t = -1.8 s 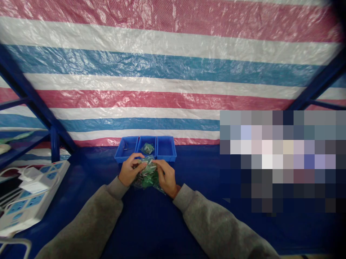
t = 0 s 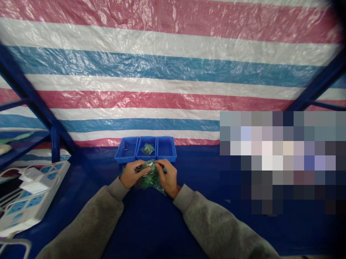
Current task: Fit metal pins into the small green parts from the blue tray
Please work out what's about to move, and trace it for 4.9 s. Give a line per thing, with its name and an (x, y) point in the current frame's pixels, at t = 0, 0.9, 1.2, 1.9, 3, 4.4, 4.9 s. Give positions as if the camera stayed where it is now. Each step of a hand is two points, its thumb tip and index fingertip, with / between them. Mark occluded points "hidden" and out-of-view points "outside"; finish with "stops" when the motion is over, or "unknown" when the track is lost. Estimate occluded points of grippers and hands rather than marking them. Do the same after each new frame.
left hand: (149, 170)/(149, 167) (147, 167)/(149, 162) (148, 166)/(148, 165) (147, 167)/(147, 166) (147, 166)/(145, 158) (145, 165)/(145, 160) (146, 166)/(148, 163)
right hand: (158, 165)/(155, 165) (157, 167)/(154, 165) (154, 168)/(153, 168) (154, 169)/(154, 172) (159, 166)/(154, 156) (156, 168)/(151, 165) (155, 167)/(153, 168)

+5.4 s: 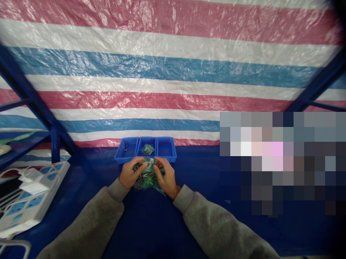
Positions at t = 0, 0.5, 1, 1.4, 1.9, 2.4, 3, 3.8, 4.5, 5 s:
small clear bag with green parts: (150, 165) (148, 162) (150, 167) (150, 166) (149, 166) (149, 164) (145, 147) stops
left hand: (146, 166)/(145, 161) (144, 163)/(143, 158) (147, 168)/(148, 164) (147, 168)/(147, 165) (147, 167)/(145, 168) (145, 166)/(145, 164) (141, 148)/(140, 143) (145, 165)/(148, 163) (143, 164)/(145, 162) (142, 164)/(144, 162)
right hand: (156, 167)/(154, 160) (156, 170)/(150, 162) (155, 167)/(153, 167) (155, 168)/(154, 171) (154, 170)/(152, 167) (155, 168)/(152, 169) (160, 165)/(154, 163) (151, 173)/(152, 169) (152, 172)/(152, 173) (146, 179)/(148, 173)

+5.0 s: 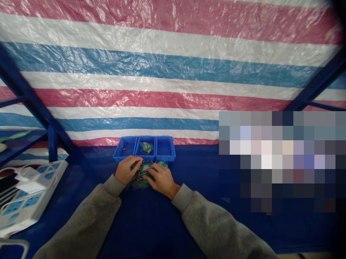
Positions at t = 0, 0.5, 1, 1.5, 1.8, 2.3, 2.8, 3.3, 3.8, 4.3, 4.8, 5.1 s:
right hand: (145, 178)/(146, 172) (146, 176)/(147, 175) (147, 175)/(147, 174) (147, 174)/(148, 174) (147, 175)/(148, 174) (149, 173)/(149, 173) (152, 165)/(149, 166) (152, 165)/(149, 167) (151, 167)/(149, 166) (153, 165)/(150, 165) (154, 165)/(151, 168) (154, 165)/(151, 168)

